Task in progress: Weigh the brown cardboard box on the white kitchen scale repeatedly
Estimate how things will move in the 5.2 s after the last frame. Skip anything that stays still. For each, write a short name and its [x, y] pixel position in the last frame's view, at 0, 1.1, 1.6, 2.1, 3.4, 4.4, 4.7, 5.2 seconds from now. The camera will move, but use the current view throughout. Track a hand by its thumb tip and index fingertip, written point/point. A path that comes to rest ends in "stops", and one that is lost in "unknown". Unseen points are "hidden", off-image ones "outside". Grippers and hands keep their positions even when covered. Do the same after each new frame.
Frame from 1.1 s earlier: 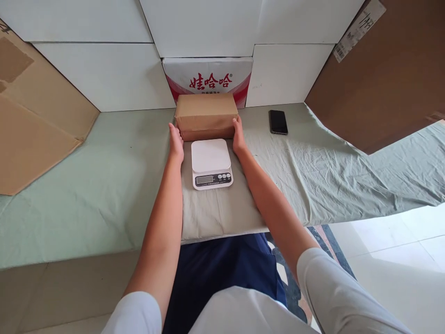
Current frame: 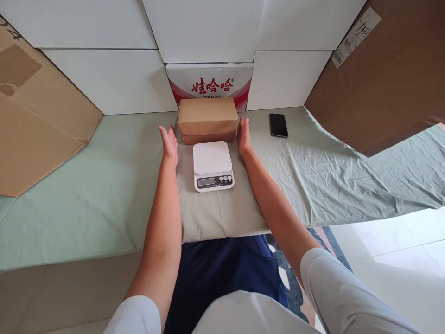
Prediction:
small brown cardboard box: [208, 121] [209, 120] [208, 121] [208, 120] [211, 142] stops
right hand: [248, 118]/[240, 114] [242, 117]/[230, 113] [241, 118]/[228, 113] [242, 117]/[227, 112] [258, 147]/[237, 135] [260, 147]/[244, 134] [259, 148]/[242, 137] [258, 148]/[241, 138]

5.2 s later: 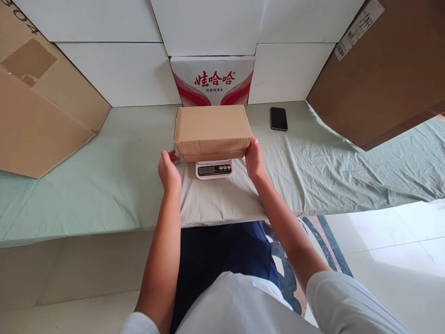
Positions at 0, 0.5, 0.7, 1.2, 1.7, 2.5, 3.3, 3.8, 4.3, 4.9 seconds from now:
small brown cardboard box: [213, 134] [213, 134] [212, 133] [208, 115] [207, 111] [211, 113] [210, 114] [210, 114] [210, 113] [207, 98]
left hand: [159, 151]/[177, 152] [166, 149]/[175, 152] [167, 150]/[178, 147] [177, 131]/[179, 129] [178, 121]/[180, 117] [184, 120]/[188, 118] [175, 120]/[188, 116] [178, 121]/[185, 116] [177, 120]/[188, 116] [165, 121]/[182, 110]
right hand: [256, 137]/[241, 129] [257, 138]/[240, 129] [256, 137]/[241, 128] [247, 123]/[241, 108] [234, 109]/[229, 102] [236, 114]/[232, 110] [236, 114]/[231, 108] [236, 114]/[233, 109] [235, 113]/[231, 109] [240, 105]/[235, 92]

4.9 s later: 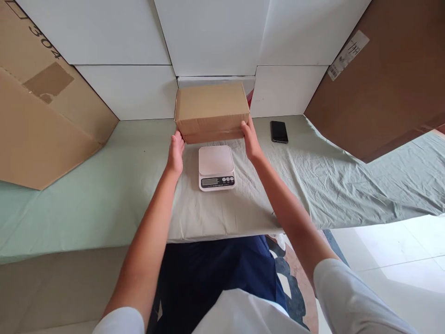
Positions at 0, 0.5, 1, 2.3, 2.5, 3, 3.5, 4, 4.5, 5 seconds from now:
small brown cardboard box: [212, 113] [214, 141] [214, 144] stops
left hand: [171, 134]/[187, 124] [178, 173]/[184, 154] [175, 169]/[181, 156] [176, 170]/[183, 157] [169, 168]/[175, 153] [159, 163]/[167, 151] [162, 162]/[170, 151] stops
right hand: [244, 120]/[239, 108] [242, 157]/[242, 138] [241, 158]/[241, 141] [242, 158]/[242, 143] [254, 153]/[257, 139] [265, 147]/[263, 139] [257, 148]/[253, 142] [255, 148]/[251, 143] stops

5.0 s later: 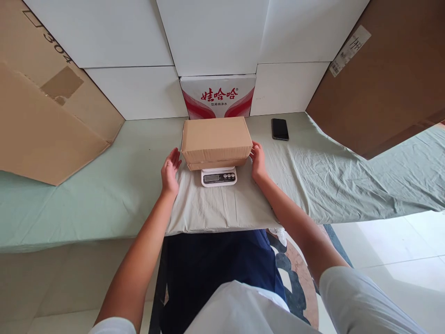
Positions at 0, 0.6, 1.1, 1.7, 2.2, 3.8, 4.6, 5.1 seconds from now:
small brown cardboard box: [217, 143] [217, 143] [216, 143] [215, 128] [212, 125] stops
left hand: [169, 159]/[176, 149] [170, 160]/[177, 149] [178, 163]/[181, 151] [186, 152]/[186, 136] [184, 130]/[191, 129] [188, 134]/[190, 127] [190, 136]/[190, 127] [193, 135]/[194, 126]
right hand: [256, 146]/[250, 143] [255, 146]/[248, 144] [254, 150]/[251, 139] [242, 138]/[242, 125] [234, 124]/[234, 118] [238, 127]/[235, 123] [241, 127]/[240, 121] [236, 124]/[233, 117]

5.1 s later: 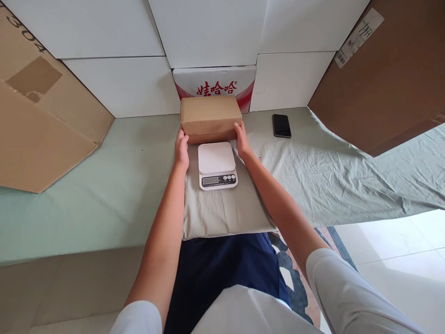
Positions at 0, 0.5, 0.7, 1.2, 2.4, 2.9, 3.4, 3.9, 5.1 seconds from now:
small brown cardboard box: [211, 120] [213, 137] [214, 142] stops
left hand: [189, 134]/[189, 124] [187, 171]/[182, 149] [187, 172]/[183, 152] [188, 172]/[182, 152] [168, 168]/[164, 152] [169, 168]/[165, 153] [169, 168]/[164, 153] [168, 167]/[164, 152] [173, 167]/[169, 152]
right hand: [236, 121]/[232, 114] [243, 154]/[245, 134] [243, 158]/[245, 137] [244, 157]/[245, 138] [272, 147]/[265, 138] [272, 146]/[262, 138] [271, 146]/[260, 139] [270, 145]/[259, 139] [264, 146]/[253, 141]

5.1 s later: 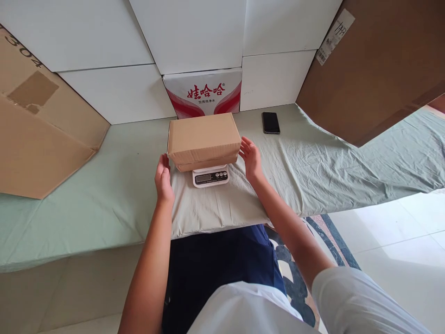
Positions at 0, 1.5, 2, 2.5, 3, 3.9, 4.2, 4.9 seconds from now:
small brown cardboard box: [204, 142] [204, 142] [204, 142] [204, 142] [204, 141] [206, 141] [205, 141] [201, 121]
right hand: [251, 142]/[242, 138] [243, 144]/[245, 152] [243, 143]/[243, 151] [247, 140]/[236, 137] [243, 142]/[234, 134] [252, 136]/[258, 131] unknown

